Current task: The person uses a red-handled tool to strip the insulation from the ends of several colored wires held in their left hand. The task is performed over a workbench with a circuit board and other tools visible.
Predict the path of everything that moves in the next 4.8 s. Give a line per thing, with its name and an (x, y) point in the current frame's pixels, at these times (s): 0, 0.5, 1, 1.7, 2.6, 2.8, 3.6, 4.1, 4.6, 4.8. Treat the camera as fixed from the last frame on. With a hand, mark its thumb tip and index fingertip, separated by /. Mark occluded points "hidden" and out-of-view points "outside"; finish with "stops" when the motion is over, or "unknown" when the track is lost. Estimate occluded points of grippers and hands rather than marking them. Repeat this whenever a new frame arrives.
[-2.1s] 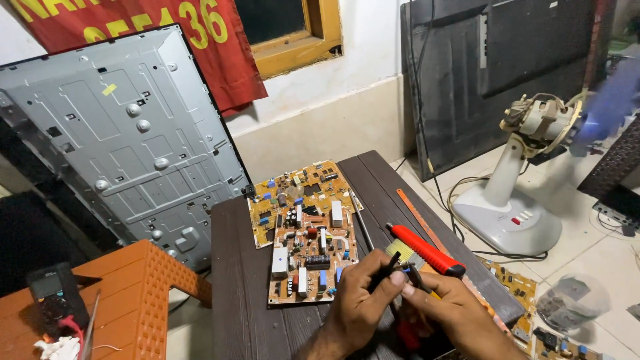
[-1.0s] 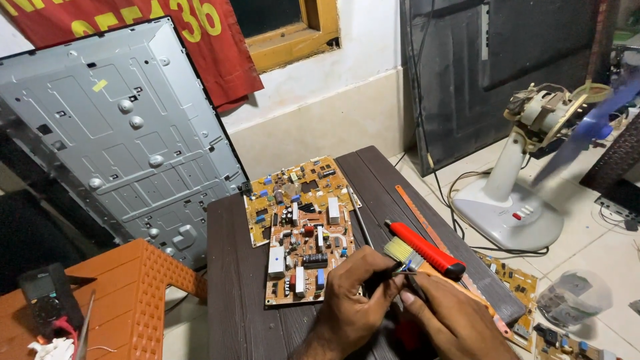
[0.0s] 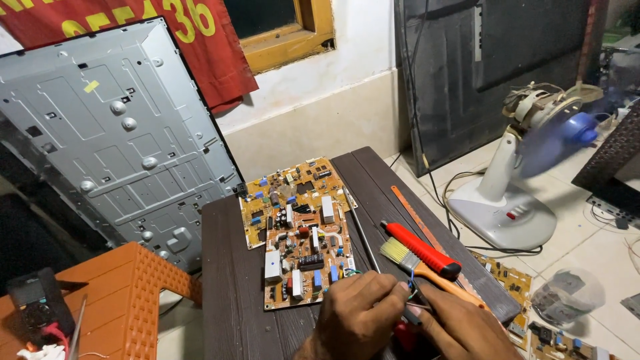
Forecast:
black cable with colored wire ends: (410, 298) (407, 294) (406, 295) (395, 281) (381, 261) (381, 261) (382, 262) (382, 263) (377, 261) (375, 259)
yellow-handled wire cutters: (420, 299) (420, 295) (422, 295) (422, 296) (402, 281) stops
left hand: (403, 291)/(404, 293) (395, 290)/(400, 288) (395, 284)/(403, 288) (396, 283)/(399, 291) (388, 266)/(382, 274) (388, 267)/(384, 274) (389, 267)/(382, 277) (388, 268)/(384, 278) (388, 268)/(383, 274) (384, 266)/(381, 273)
right hand: (413, 309)/(404, 300) (409, 301)/(415, 304) (412, 303)/(425, 313) (409, 307)/(394, 296) (398, 296)/(391, 268) (396, 296)/(389, 267) (399, 296)/(390, 267) (398, 292)/(390, 280) (396, 291)/(407, 304) (396, 294)/(400, 312)

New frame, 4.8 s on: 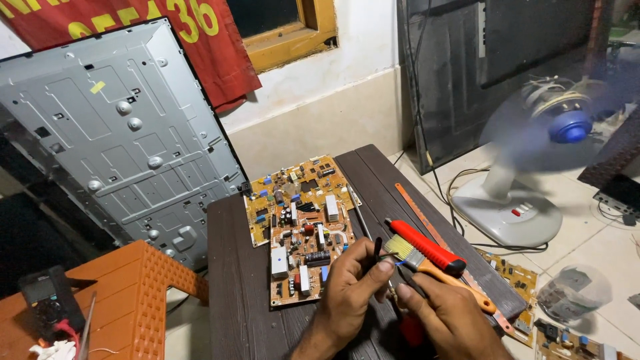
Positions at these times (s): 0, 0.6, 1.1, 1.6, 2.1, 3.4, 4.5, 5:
black cable with colored wire ends: (381, 255) (375, 253) (387, 262) (391, 265) (391, 267) (390, 292) stops
yellow-handled wire cutters: (410, 280) (437, 273) (431, 281) (436, 270) (443, 274) (430, 307) (431, 319) (429, 319)
left hand: (391, 262)/(387, 269) (384, 263)/(382, 270) (395, 272)/(390, 283) (398, 274)/(395, 283) (399, 278)/(397, 283) (389, 308)/(393, 304) (394, 315)/(400, 312) (392, 314)/(398, 312)
right hand: (402, 290)/(406, 308) (424, 282)/(405, 286) (405, 281)/(399, 270) (412, 279)/(402, 271) (410, 289)/(408, 284) (440, 320)/(414, 300) (431, 325)/(421, 322) (428, 332)/(420, 325)

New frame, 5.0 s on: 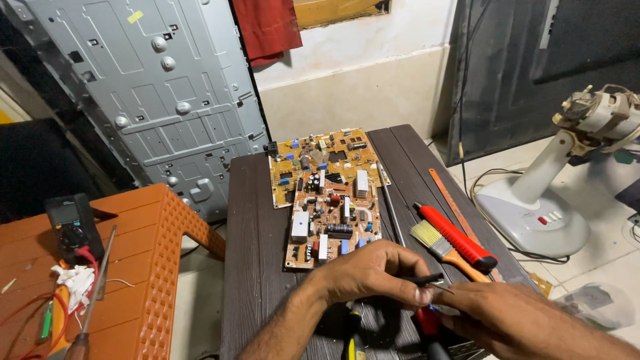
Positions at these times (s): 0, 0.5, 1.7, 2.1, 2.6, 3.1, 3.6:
left hand: (426, 300)/(429, 299) (426, 291)/(427, 293) (426, 295)/(424, 298) (425, 296)/(427, 295) (425, 294)/(425, 293) (423, 290)/(425, 289) (422, 287)/(423, 288)
right hand: (447, 323)/(438, 315) (444, 317)/(426, 297) (446, 315)/(436, 300) (442, 329)/(440, 320) (434, 329)/(459, 348) (436, 325)/(460, 333) (442, 320)/(443, 325)

